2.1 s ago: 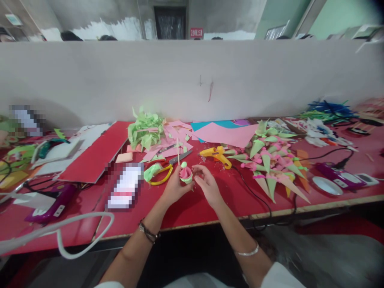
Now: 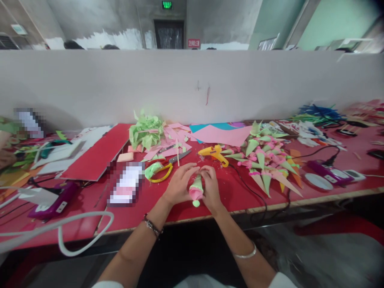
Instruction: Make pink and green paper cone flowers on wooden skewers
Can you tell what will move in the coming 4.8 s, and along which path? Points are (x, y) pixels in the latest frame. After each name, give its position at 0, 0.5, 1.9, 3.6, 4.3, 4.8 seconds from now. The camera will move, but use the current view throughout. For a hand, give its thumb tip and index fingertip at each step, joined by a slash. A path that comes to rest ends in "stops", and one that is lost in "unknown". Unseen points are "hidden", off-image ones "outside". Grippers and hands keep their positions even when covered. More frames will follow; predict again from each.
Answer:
green paper cone flower with pink top: (196, 189) (196, 184) (183, 168) (183, 166) (185, 164) (271, 113)
left hand: (204, 197)/(200, 168) (198, 185)/(193, 164) (191, 173)/(187, 168) (195, 178)/(195, 176) (201, 185)/(204, 186) (200, 184)/(204, 181)
right hand: (203, 174)/(199, 170) (205, 182)/(199, 168) (187, 187)/(190, 193) (190, 185)/(187, 192) (195, 184)/(188, 184) (271, 141)/(260, 143)

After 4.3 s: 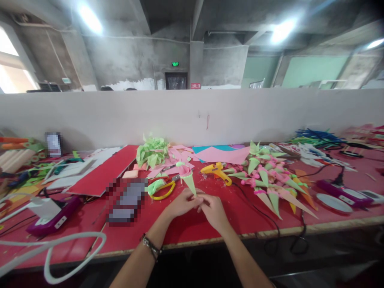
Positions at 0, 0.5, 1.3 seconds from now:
green paper cone flower with pink top: (188, 178) (261, 131) (279, 136)
right hand: (198, 200)/(191, 200) (267, 155)/(258, 157) (296, 129)/(296, 128)

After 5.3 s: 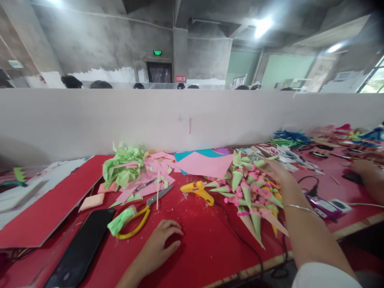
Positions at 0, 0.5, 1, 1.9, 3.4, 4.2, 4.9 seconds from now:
large pink paper sheet: (205, 165) (205, 165) (205, 165) (196, 162) (163, 177) (192, 269) (185, 273)
left hand: (180, 241)/(185, 238) (180, 241)/(185, 238) (179, 242)/(184, 238) (179, 247)/(184, 239) (154, 233)/(153, 203) outside outside
right hand: (261, 156)/(260, 154) (252, 159)/(252, 161) (274, 150)/(276, 150) (209, 166)/(213, 169) (168, 210)/(172, 214) outside/(160, 282) (213, 218)/(209, 206)

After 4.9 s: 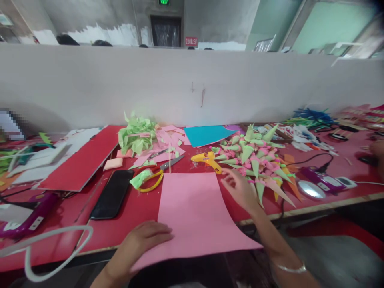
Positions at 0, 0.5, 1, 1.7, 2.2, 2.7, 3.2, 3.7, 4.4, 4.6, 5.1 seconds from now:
large pink paper sheet: (193, 218) (190, 214) (189, 213) (189, 210) (192, 201) (190, 210) (184, 208) (179, 206) (176, 203) stops
yellow hot glue gun: (208, 160) (215, 159) stops
left hand: (158, 242)/(174, 235) (151, 242)/(164, 239) unknown
right hand: (220, 181)/(218, 172) (221, 170)/(222, 168) (240, 221)/(225, 191) (214, 206)/(216, 202) (218, 194)/(220, 181) (223, 223)/(219, 224) (213, 199)/(217, 207) (205, 191)/(212, 199) (204, 190)/(209, 194) (204, 188)/(208, 194) (202, 187)/(206, 192)

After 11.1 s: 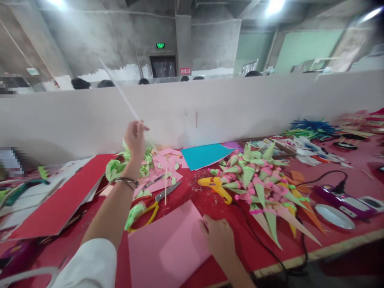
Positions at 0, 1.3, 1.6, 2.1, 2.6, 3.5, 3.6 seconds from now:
large pink paper sheet: (168, 246) (172, 251) (175, 247) outside (195, 286) (188, 243) (188, 245)
right hand: (204, 220)/(205, 225) (205, 221)/(207, 229) (215, 234)/(212, 230) outside (238, 283)/(226, 277) (218, 236)/(228, 248) (218, 235)/(227, 246)

